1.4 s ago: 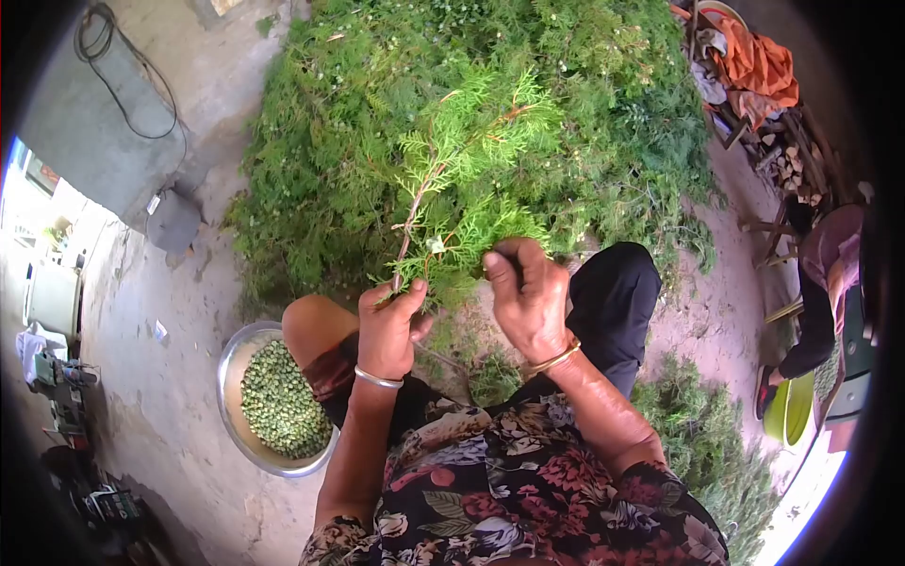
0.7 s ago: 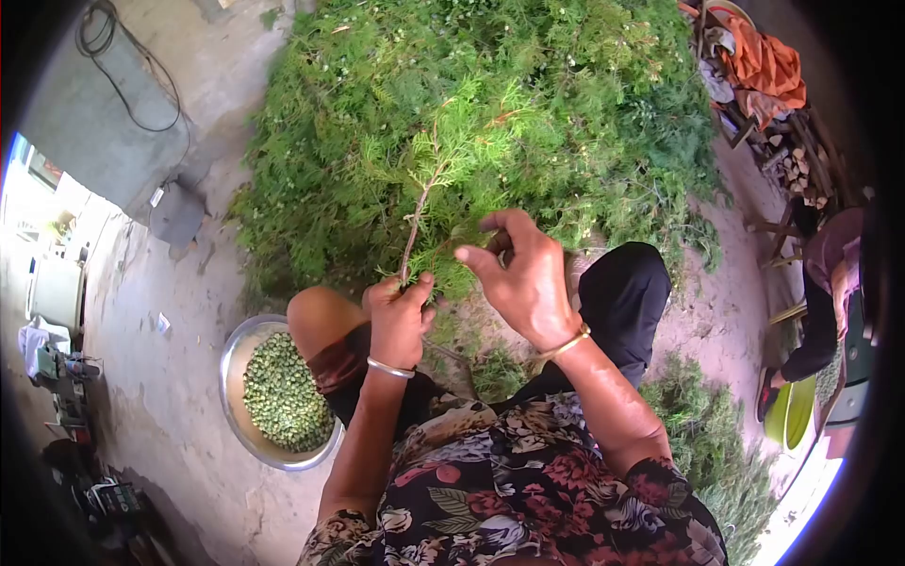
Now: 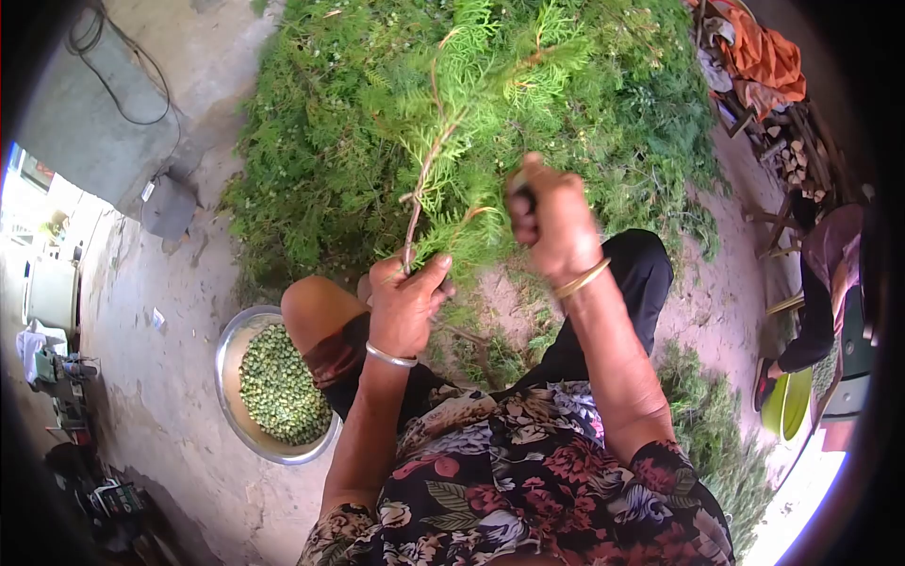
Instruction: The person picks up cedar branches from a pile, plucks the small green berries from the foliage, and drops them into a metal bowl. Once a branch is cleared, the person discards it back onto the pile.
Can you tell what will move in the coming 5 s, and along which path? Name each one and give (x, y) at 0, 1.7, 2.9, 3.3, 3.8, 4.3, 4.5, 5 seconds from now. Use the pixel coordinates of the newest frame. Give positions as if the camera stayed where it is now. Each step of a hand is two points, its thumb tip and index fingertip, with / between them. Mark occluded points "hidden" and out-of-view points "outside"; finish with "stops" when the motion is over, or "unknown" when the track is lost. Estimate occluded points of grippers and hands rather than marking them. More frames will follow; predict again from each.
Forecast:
long cedar branch: (455, 134) (425, 204) (484, 205) hidden hidden hidden hidden hidden
small cedar sprig: hidden hidden hidden hidden hidden hidden (458, 259) (513, 252)
left hand: (446, 259)/(441, 268) (400, 281)/(414, 292) (411, 284)/(421, 294) (454, 281)/(461, 292) (458, 306)/(458, 313) (475, 273)/(465, 288) (463, 274)/(454, 279) (489, 259)/(489, 258)
right hand: (526, 157)/(522, 190) (278, 292)/(266, 250) (514, 299)/(514, 293) (821, 441)/(819, 429) (730, 313)/(727, 310) (557, 140)/(551, 144) (547, 144)/(543, 150) (546, 154)/(543, 155)

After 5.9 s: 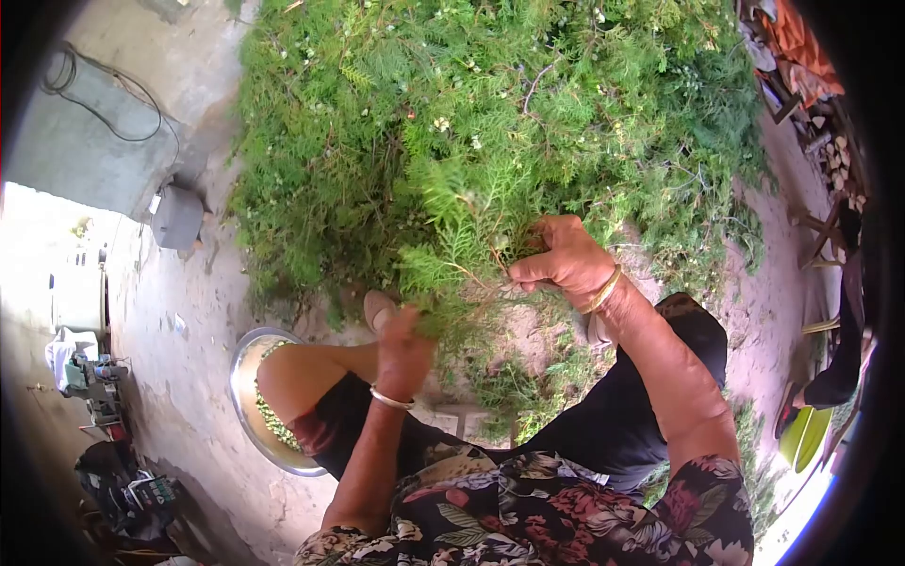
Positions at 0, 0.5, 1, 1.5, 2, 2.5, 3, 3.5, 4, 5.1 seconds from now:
small cedar sprig: (467, 248) (477, 238) (474, 243) (483, 243) (476, 242) (451, 265) (460, 274) (458, 263) (451, 265) (702, 499)
left hand: (433, 326)/(431, 309) (486, 267)/(470, 251) (396, 241)/(398, 232) (487, 276)/(473, 268) (448, 256)/(449, 247) (396, 239)/(398, 234) (435, 281)/(435, 266) (326, 246)/(335, 240) (226, 330)/(234, 322) (382, 310)/(379, 302)
right hand: (513, 272)/(521, 260) (510, 279)/(522, 269) (517, 279)/(509, 244) (500, 281)/(496, 262) (509, 266)/(507, 259) (511, 288)/(504, 275) (505, 298)/(492, 287) (515, 286)/(511, 282) (502, 269)/(503, 264) (708, 507)/(713, 507)

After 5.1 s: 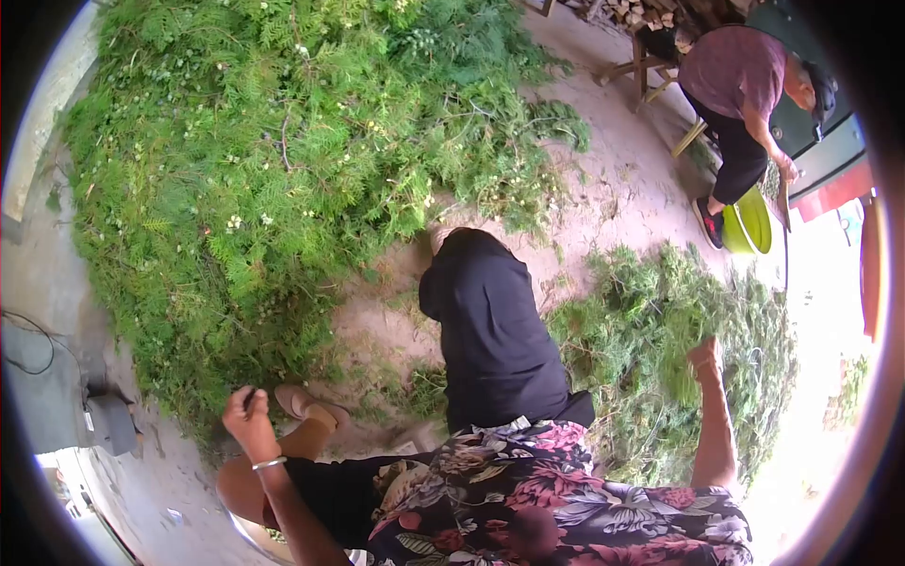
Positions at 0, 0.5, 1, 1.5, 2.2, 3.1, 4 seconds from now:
bunch of cedar branches: (520, 195) (520, 195) (520, 195) (392, 241) (386, 239) hidden hidden
clump of cedar twigs: hidden hidden hidden (487, 201) (448, 198) (396, 266) hidden
left hand: (260, 395)/(255, 390) (378, 336)/(372, 326) (397, 332)/(392, 328) (381, 294)/(373, 284) (381, 309)/(378, 305) (396, 277)/(389, 264) (356, 312)/(357, 306)
right hand: (696, 348)/(702, 344) (524, 260)/(549, 246) (509, 195)/(540, 190) (409, 274)/(404, 263) (430, 207)/(433, 195) (410, 255)/(405, 241) (445, 265)/(442, 264)

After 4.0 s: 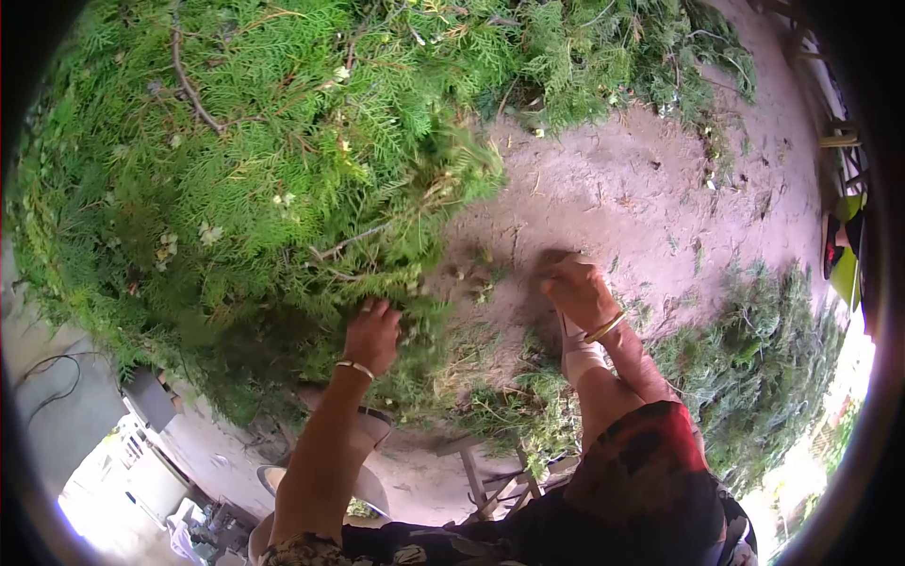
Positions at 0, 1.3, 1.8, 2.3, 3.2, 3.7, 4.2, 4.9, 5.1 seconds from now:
forked cedar branch with berries: (403, 323) (146, 551) (111, 511) (109, 508) (119, 496) (124, 506) stops
left hand: (393, 332)/(395, 318) outside/(180, 550) (144, 527)/(155, 533) (156, 535)/(154, 522) (164, 539)/(178, 544) (176, 552)/(185, 549) (169, 536)/(178, 535) (186, 557)/(198, 558) (195, 560)/(202, 558)

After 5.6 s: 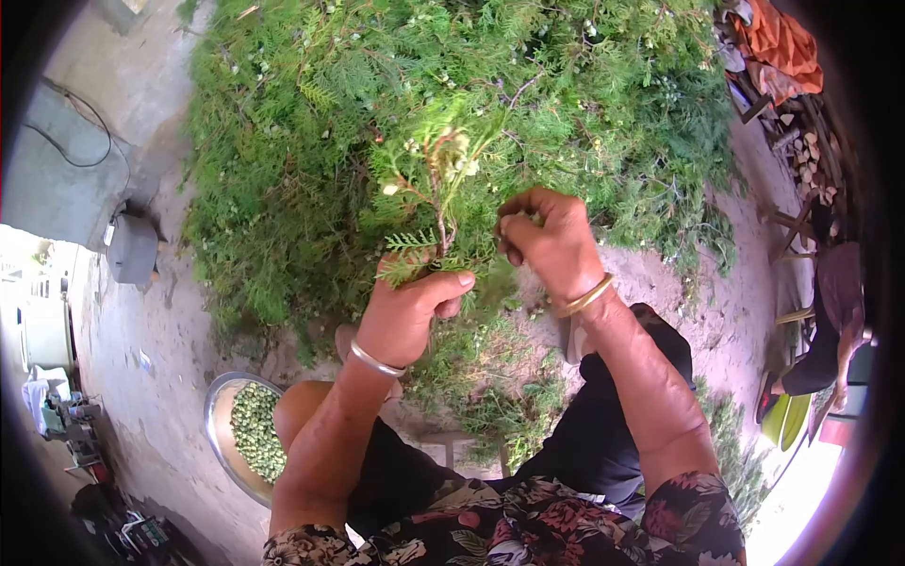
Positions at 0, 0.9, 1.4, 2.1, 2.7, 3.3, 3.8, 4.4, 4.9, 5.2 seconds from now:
forked cedar branch with berries: (438, 198) (489, 217) (510, 219) (420, 203) (454, 218) (458, 235) (446, 225) (444, 236) (451, 230) (460, 261)
handful of green berries: hidden hidden (563, 207) (570, 185) (530, 201) (587, 182) (542, 197) (597, 183) (533, 206) (564, 202)
left hand: (465, 278)/(462, 287) (479, 276)/(479, 286) (490, 274)/(490, 285) (429, 272)/(435, 295) (464, 290)/(464, 309) (462, 307)/(463, 334) (451, 304)/(450, 332) (448, 297)/(450, 340) (447, 299)/(448, 342) (454, 324)/(466, 328)
right hand: (501, 224)/(496, 222) (519, 191)/(516, 197) (552, 174)/(550, 177) (595, 162)/(563, 159) (498, 206)/(500, 200) (591, 146)/(578, 158) (527, 190)/(520, 190) (587, 152)/(581, 151) (510, 216)/(500, 203) (522, 217)/(519, 231)

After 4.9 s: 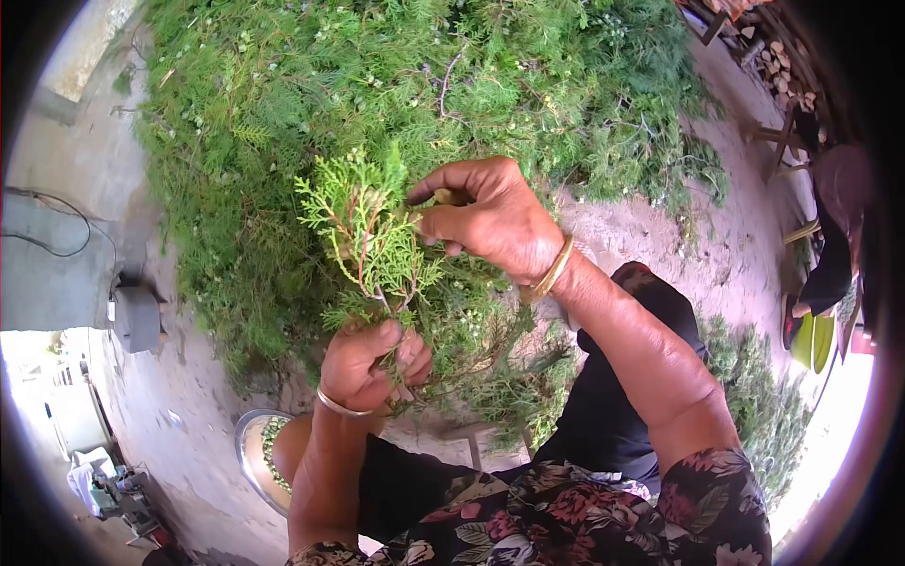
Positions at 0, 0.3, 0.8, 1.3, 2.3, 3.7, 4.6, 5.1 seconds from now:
forked cedar branch with berries: (368, 248) (398, 271) (346, 353) (327, 367) (298, 388) (261, 293) (391, 243) (406, 259)
handful of green berries: (450, 197) (488, 182) (536, 165) (172, 469) hidden hidden hidden hidden
left hand: (384, 316)/(397, 357) (411, 333)/(421, 336) (298, 278)/(307, 299) (217, 331)/(227, 329) (215, 331)/(218, 339) (289, 302)/(297, 319) (404, 304)/(409, 312) (422, 310)/(427, 315)
right hand: (424, 216)/(414, 203) (437, 214)/(436, 230) (523, 143)/(498, 142) (117, 454)/(120, 436) (446, 420)/(429, 409) (422, 424)/(425, 410) (457, 169)/(470, 160) (440, 222)/(442, 201)

